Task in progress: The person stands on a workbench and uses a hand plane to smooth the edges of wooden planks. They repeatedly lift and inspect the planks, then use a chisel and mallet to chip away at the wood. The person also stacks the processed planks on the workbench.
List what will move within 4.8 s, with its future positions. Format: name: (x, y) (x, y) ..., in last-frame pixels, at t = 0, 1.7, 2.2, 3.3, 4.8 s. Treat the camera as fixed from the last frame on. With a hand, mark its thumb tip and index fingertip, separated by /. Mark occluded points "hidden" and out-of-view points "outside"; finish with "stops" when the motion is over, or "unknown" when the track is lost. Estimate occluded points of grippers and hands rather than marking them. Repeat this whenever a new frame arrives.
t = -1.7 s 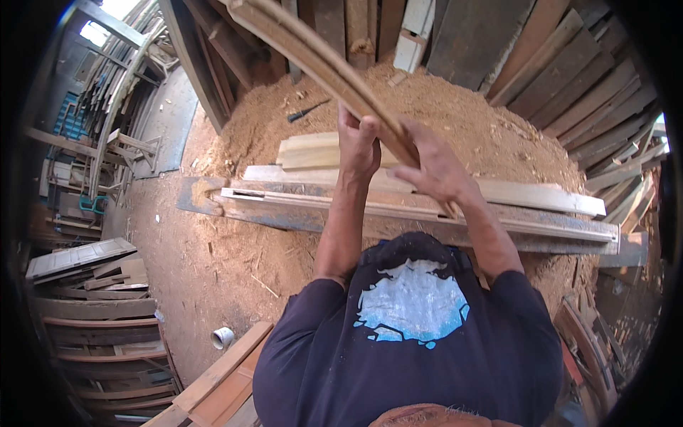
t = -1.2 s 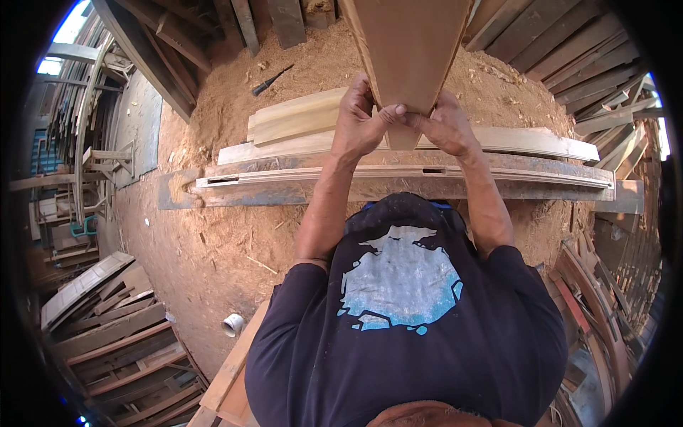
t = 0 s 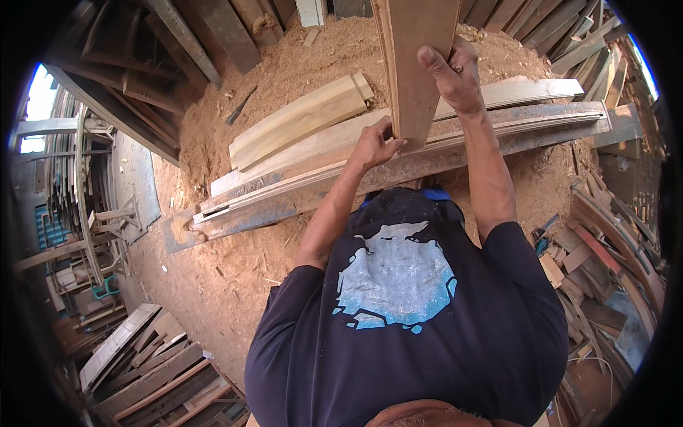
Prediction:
brown wooden plank with tenon: (418, 59) (414, 79) (400, 97) (401, 136) (483, 103)
left hand: (401, 141)/(402, 122) (397, 158)/(402, 146) (398, 158)/(396, 147) (392, 156)/(388, 143) (397, 169)/(397, 145)
right hand: (420, 55)/(414, 44) (453, 102)/(444, 67) (432, 141)/(437, 107) (412, 152)/(417, 136) (593, 112)/(530, 22)

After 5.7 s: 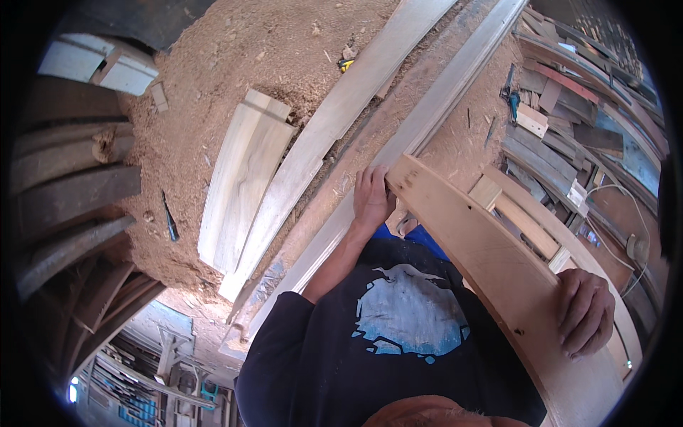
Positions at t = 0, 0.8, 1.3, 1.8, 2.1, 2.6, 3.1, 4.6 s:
brown wooden plank with tenon: (502, 272) (489, 249) (485, 352) (536, 362) (629, 248) outside outside (335, 22)
left hand: (390, 188)/(387, 168) (398, 192)/(374, 158) (393, 182)/(387, 165) (390, 167)/(376, 152) (388, 164)/(370, 145) (350, 205)/(344, 197) (347, 211)/(343, 202) (350, 211)/(344, 204)
right hand: (584, 351)/(575, 359) (599, 337)/(580, 363) (593, 337)/(590, 339) (610, 305)/(573, 297) unknown

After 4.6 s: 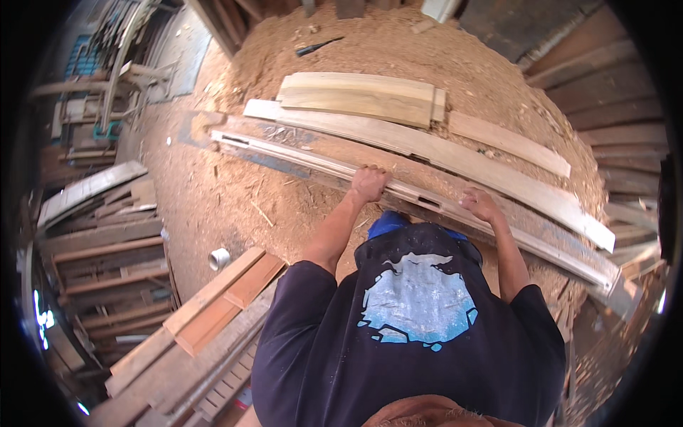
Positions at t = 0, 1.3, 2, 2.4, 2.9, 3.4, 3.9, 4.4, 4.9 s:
wide yellowish boards: (361, 98) (361, 98) (361, 100) (383, 92) stops
black-handled chisel: (317, 46) (317, 46) (317, 46) (317, 46) (317, 46) (327, 45) (337, 48) (350, 53) (365, 59)
chisel with mushroomed wooden handle: hidden (272, 93) (272, 93) (272, 93) (285, 92) (297, 56) (283, 67) (276, 60) (318, 66)
black-handled hatchet used as mallet: hidden hidden hidden (363, 116) (363, 116) (363, 116) (363, 116) (381, 116) (383, 121)
left hand: (379, 187)/(383, 180) (341, 151)/(345, 132) (305, 90)/(294, 91) (315, 92)/(314, 87) (301, 107)/(303, 98) (317, 63)/(319, 50) (320, 70)/(312, 70) (309, 63)/(309, 53) (343, 78)/(348, 70)
right hand: (459, 206)/(465, 191) (355, 143)/(362, 139) (398, 124)/(407, 114) (375, 112)/(380, 98) (396, 136)/(402, 133) (375, 135)/(394, 148) (370, 132)/(393, 144) (376, 119)/(390, 125) (407, 129)/(408, 125)

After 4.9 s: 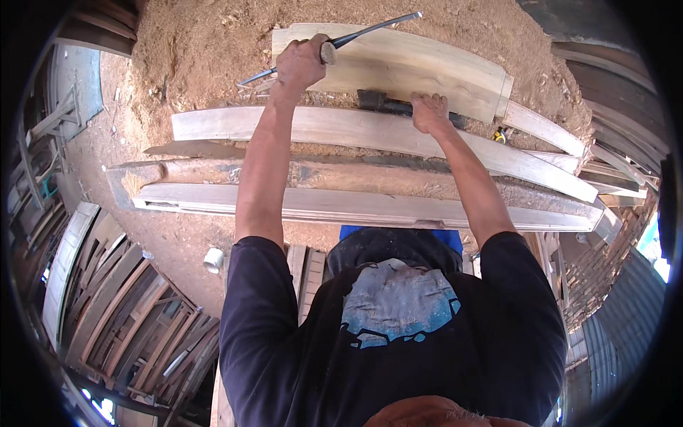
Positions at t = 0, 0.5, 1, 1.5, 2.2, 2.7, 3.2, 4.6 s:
black-handled chisel: (365, 30) (430, 55) (417, 81) (401, 83) stops
chisel with mushroomed wooden handle: (290, 64) (358, 52) (345, 96) (345, 102) (361, 301) (433, 325) (438, 292) (443, 297)
black-handled hatchet used as mallet: (384, 104) (380, 107) (392, 111) (397, 113) (436, 126) (540, 217) (551, 235) (565, 285)
left hand: (321, 56)/(326, 41) (378, 62)/(387, 53) (369, 105)/(374, 99) (367, 105)/(369, 97) (349, 215)/(318, 205) (414, 258)/(386, 253) (416, 229)/(392, 228) (428, 224)/(414, 230)
right hand: (418, 114)/(416, 103) (383, 117)/(391, 115) (400, 121)/(398, 115) (374, 124)/(383, 107) (430, 152)/(434, 142) (503, 253)/(503, 235) (519, 281)/(518, 249) (527, 327)/(526, 304)

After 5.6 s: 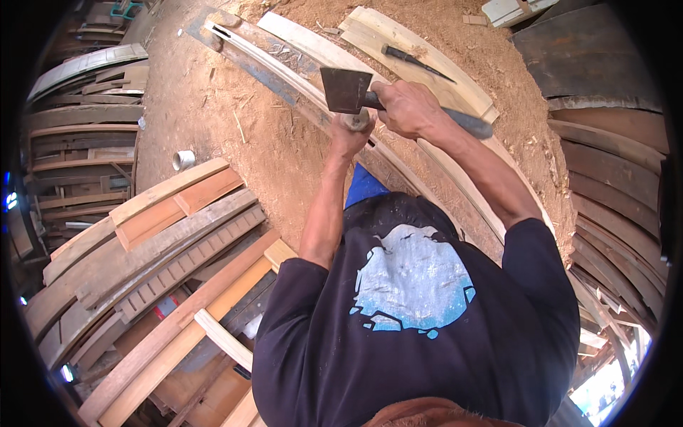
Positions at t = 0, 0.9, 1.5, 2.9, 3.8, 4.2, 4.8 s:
chisel with mushroomed wooden handle: (355, 124) (347, 119) (340, 105) (343, 102) (359, 120) (346, 99) (354, 106)
black-handled hatchet used as mallet: (354, 93) (362, 57) (362, 49) (394, 41) (368, 91) (398, 42) (389, 60)
left hand: (373, 114)/(365, 102) (369, 117)/(357, 115) (360, 97)/(353, 95) (366, 99)/(357, 98) (379, 101)/(372, 89) (366, 96)/(358, 94) (373, 103)/(367, 98)
right hand: (377, 111)/(381, 91) (374, 100)/(387, 94) (370, 96)/(378, 84) (390, 80)/(397, 66) (392, 112)/(393, 94) (392, 82)/(400, 70) (393, 102)/(398, 87)

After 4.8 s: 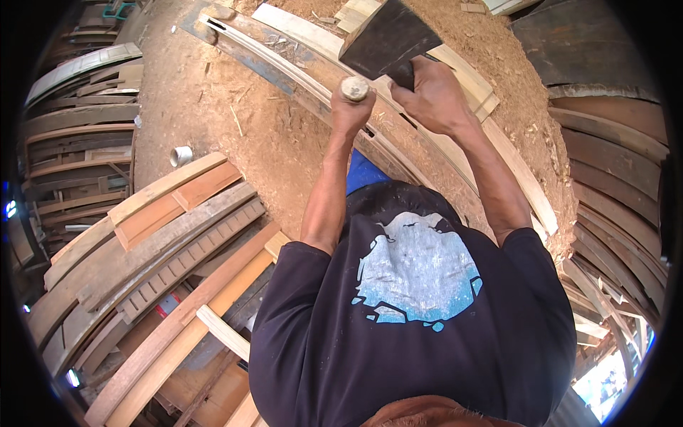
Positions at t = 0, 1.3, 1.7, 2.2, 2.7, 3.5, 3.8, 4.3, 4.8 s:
chisel with mushroomed wooden handle: (355, 94) (354, 127) (348, 98) (351, 97) (356, 114) (335, 92) (353, 103) (355, 115) (348, 100)
black-handled hatchet used as mallet: (392, 45) (358, 101) (395, 40) (397, 34) (372, 46) (421, 33) (399, 38) (359, 67) (374, 33)
left hand: (375, 91)/(368, 85) (373, 114)/(369, 100) (369, 92)/(360, 88) (372, 89)/(362, 88) (376, 109)/(368, 105) (360, 85)/(347, 86) (374, 98)/(362, 95) (376, 111)/(367, 102) (369, 97)/(360, 96)
right hand: (396, 87)/(401, 72) (382, 127)/(381, 110) (392, 89)/(402, 80) (387, 81)/(400, 78) (378, 96)/(385, 83) (406, 78)/(411, 71) (392, 81)/(397, 74) (376, 101)/(381, 84) (381, 84)/(385, 66)

